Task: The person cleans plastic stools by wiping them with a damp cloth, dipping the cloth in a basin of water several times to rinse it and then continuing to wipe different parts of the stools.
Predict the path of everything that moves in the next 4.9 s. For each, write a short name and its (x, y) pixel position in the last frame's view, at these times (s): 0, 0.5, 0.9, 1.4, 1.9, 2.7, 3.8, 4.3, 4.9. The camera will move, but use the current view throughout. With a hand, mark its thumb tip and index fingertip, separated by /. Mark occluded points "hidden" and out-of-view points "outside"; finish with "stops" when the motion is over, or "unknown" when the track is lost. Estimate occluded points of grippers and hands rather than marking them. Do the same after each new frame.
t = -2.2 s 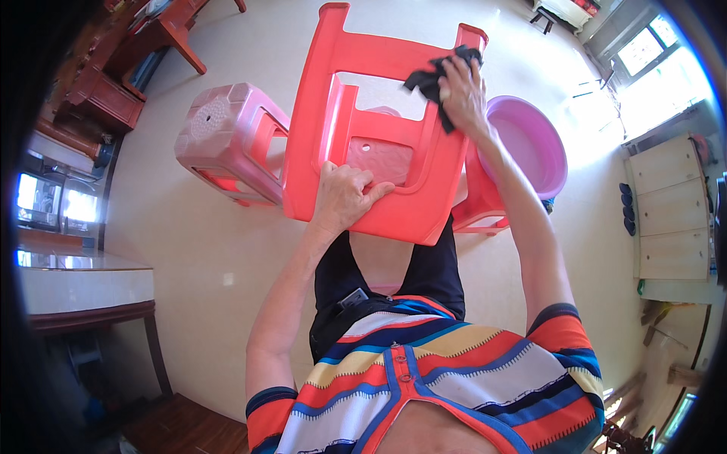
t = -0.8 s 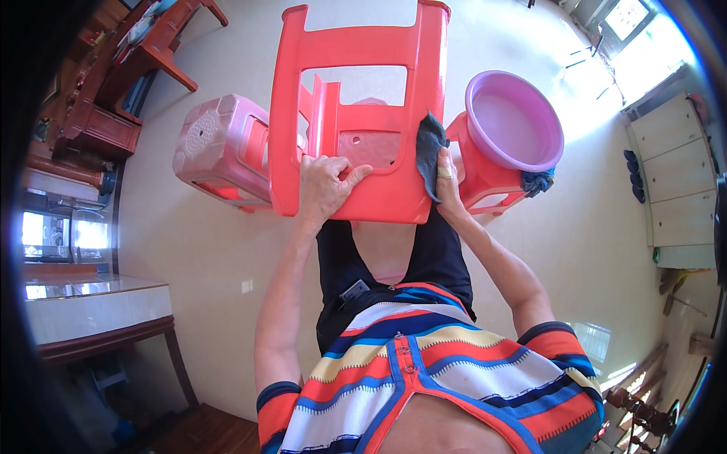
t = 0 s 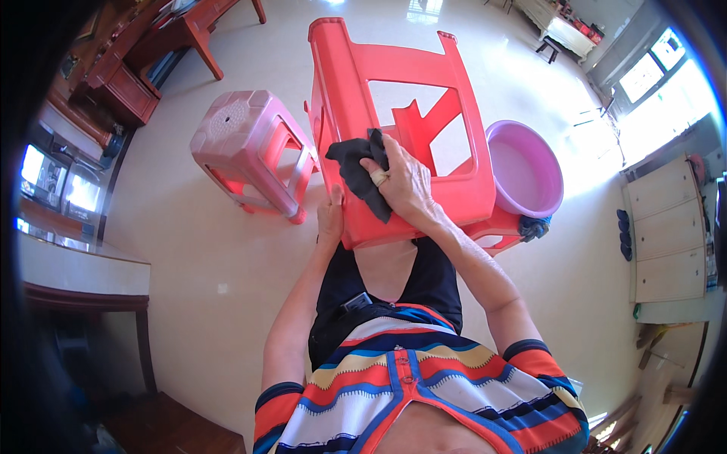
black cloth: (359, 168) (320, 172) (345, 87) (361, 84) (369, 189) (384, 213) (455, 143) (460, 160) (471, 78)
left hand: (338, 182)/(344, 201) (336, 183)/(334, 171) (327, 180)/(340, 176) (344, 177)/(342, 171) (338, 173)/(355, 174) (323, 171)/(342, 171) (412, 182)/(394, 188) (417, 189)/(396, 193) (421, 187)/(399, 190)
right hand: (367, 162)/(386, 135) (332, 188)/(320, 161) (350, 84)/(360, 67) (361, 89)/(362, 67) (375, 225)/(364, 201) (400, 236)/(395, 209) (457, 158)/(462, 136) (462, 172)/(468, 149) (471, 80)/(482, 69)

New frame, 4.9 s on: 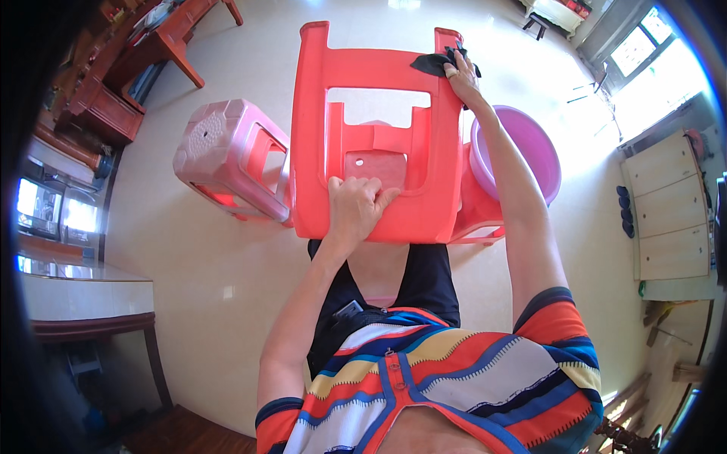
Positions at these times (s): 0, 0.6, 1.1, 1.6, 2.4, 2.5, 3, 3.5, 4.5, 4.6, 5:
red plastic stool with stickers: (378, 138) (364, 140) (353, 145) (353, 146) (371, 144) (371, 140) (375, 143) (379, 145) (384, 152) stops
black cloth: (441, 64) (457, 170) (358, 142) (322, 198) (395, 61) (391, 59) (289, 160) (402, 74) (340, 216) (392, 210) (390, 212)
left hand: (393, 193)/(371, 198) (376, 187)/(353, 194) (307, 191)/(312, 213) (301, 192)/(320, 181) (301, 177)/(319, 173) (303, 175)/(321, 172) (304, 180)/(315, 172) (296, 172)/(319, 172) (295, 167)/(314, 173) stops
right hand: (440, 66)/(451, 52) (450, 166)/(441, 160) (358, 152)/(370, 118) (335, 205)/(333, 174) (394, 67)/(399, 52) (394, 65)/(397, 49) (304, 181)/(291, 167) (403, 76)/(407, 69) (364, 249)/(353, 226) (408, 233)/(402, 210) (397, 235)/(392, 209)

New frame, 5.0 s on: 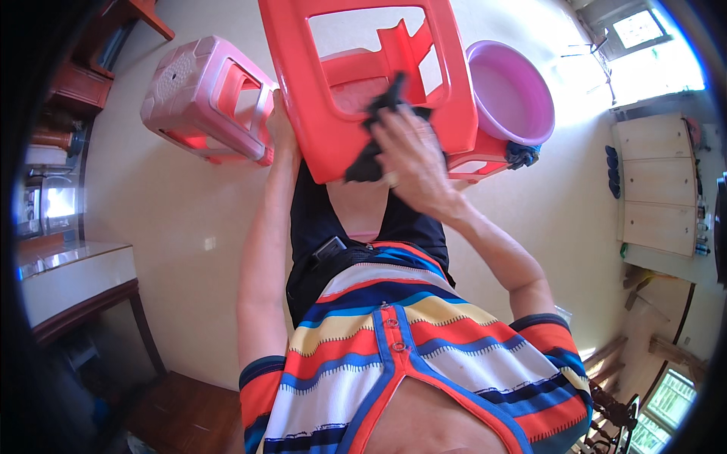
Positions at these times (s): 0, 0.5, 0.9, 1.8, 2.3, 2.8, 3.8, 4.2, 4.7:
red plastic stool with stickers: (373, 70) (370, 69) (370, 67) (351, 59) (341, 49) (321, 64) (336, 42) (350, 42) (351, 51)
black cloth: (381, 131) (442, 95) (465, 85) (444, 70) (348, 53) (317, 124) (334, 151) (366, 137) (368, 101)
left hand: (275, 90)/(295, 93) (277, 91)/(300, 93) (275, 88)/(294, 95) (291, 79)/(276, 80) (261, 83)/(259, 82) (211, 43)/(247, 30) (243, 87)/(260, 80) (269, 102)/(290, 93) (270, 107)/(284, 92)
right hand: (387, 157)/(383, 126) (452, 105)/(461, 83) (477, 85)/(461, 85) (462, 78)/(445, 76) (364, 47)/(378, 37) (334, 114)/(346, 88) (342, 147)/(345, 122) (378, 146)/(389, 107) (386, 101)/(373, 80)

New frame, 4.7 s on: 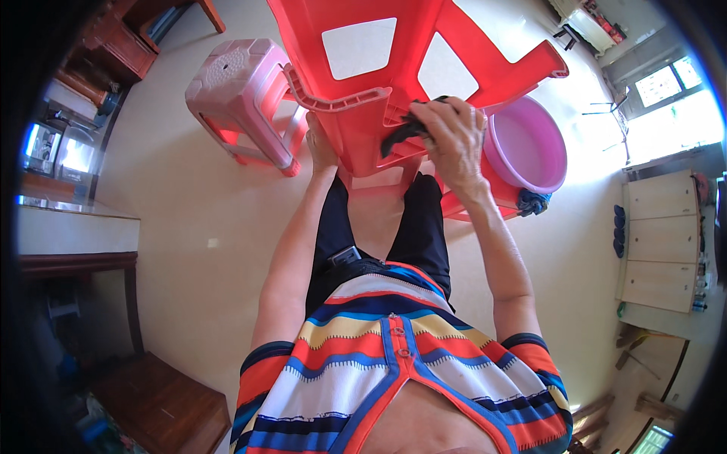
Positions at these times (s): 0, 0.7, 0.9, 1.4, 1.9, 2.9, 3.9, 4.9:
red plastic stool with stickers: (398, 82) (395, 83) (388, 85) (397, 83) (393, 76) (373, 76) (370, 76) (403, 84)
black cloth: (409, 127) (463, 120) (466, 110) (510, 125) (491, 121) (455, 130) (440, 131) (423, 91)
left hand: (317, 115)/(330, 106) (315, 120)/(315, 111) (308, 111)/(317, 113) (303, 120)/(301, 125) (439, 155)/(445, 138) (420, 132)/(412, 126) (420, 186)/(380, 152) (398, 169)/(356, 141)
right hand: (424, 131)/(417, 110) (474, 136)/(478, 106) (466, 129)/(463, 100) (523, 120)/(526, 115) (499, 108)/(492, 101) (458, 138)/(458, 114) (435, 162)/(438, 127) (429, 81)/(451, 84)

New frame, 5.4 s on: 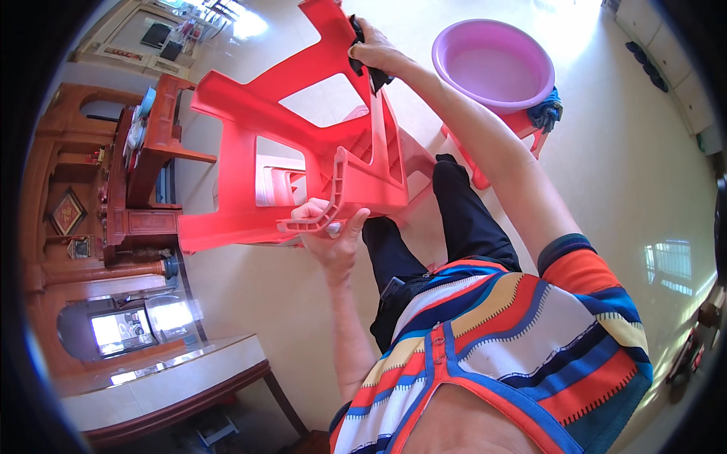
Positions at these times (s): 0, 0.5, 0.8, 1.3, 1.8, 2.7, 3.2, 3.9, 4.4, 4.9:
red plastic stool with stickers: (312, 142) (317, 138) (309, 139) (302, 145) (295, 151) (297, 147) (295, 153) (300, 142) (296, 153) (284, 166)
black cloth: (366, 59) (375, 107) (383, 115) (394, 147) (365, 109) (352, 151) (369, 96) (372, 59) (378, 101) (405, 159)
left hand: (366, 208)/(322, 214) (258, 230)/(224, 231) (360, 130)/(320, 112) (348, 156)/(352, 148) (384, 183)/(345, 179) (288, 234)/(285, 229) (286, 247)/(291, 218) (296, 239)/(298, 218) (237, 245)/(241, 233) (363, 148)/(330, 131)
right hand: (348, 51)/(350, 22) (366, 111)/(402, 62) (379, 128)/(407, 80) (394, 128)/(384, 102) (346, 102)/(353, 78) (335, 157)/(368, 109) (360, 85)/(380, 77) (358, 51)/(370, 22) (368, 88)/(391, 46) (395, 163)/(403, 119)

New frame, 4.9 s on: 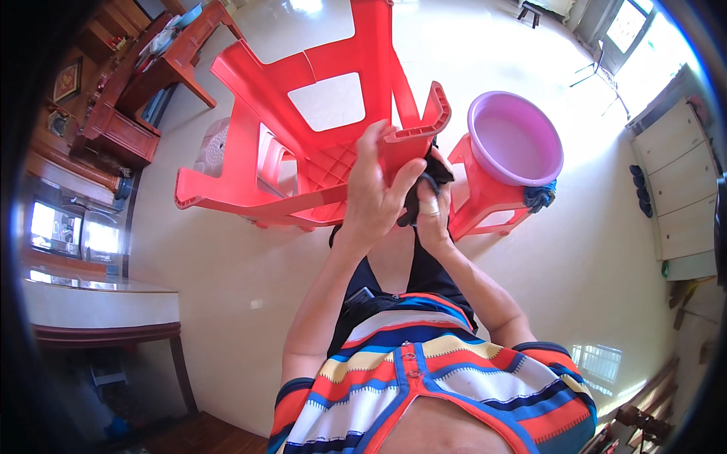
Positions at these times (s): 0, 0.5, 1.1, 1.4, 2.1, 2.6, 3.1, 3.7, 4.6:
red plastic stool with stickers: (324, 134) (325, 134) (329, 128) (341, 125) (345, 125) (349, 136) (358, 144) (335, 149) (342, 149)
black cloth: (427, 182) (426, 130) (403, 73) (421, 149) (416, 123) (448, 170) (418, 208) (357, 187) (362, 185)
left hand: (410, 155)/(390, 126) (418, 167)/(407, 164) (429, 173)/(407, 160) (416, 192)/(396, 178) (379, 222)/(349, 209) (450, 148)/(422, 140) (274, 178)/(227, 180) (278, 162)/(242, 146) (285, 157)/(230, 152)
right hand: (420, 181)/(440, 148) (417, 116)/(409, 113) (399, 62)/(393, 69) (430, 139)/(414, 129) (426, 118)/(409, 113) (429, 184)/(427, 164) (435, 193)/(439, 174) (350, 170)/(371, 160) (365, 184)/(371, 166)

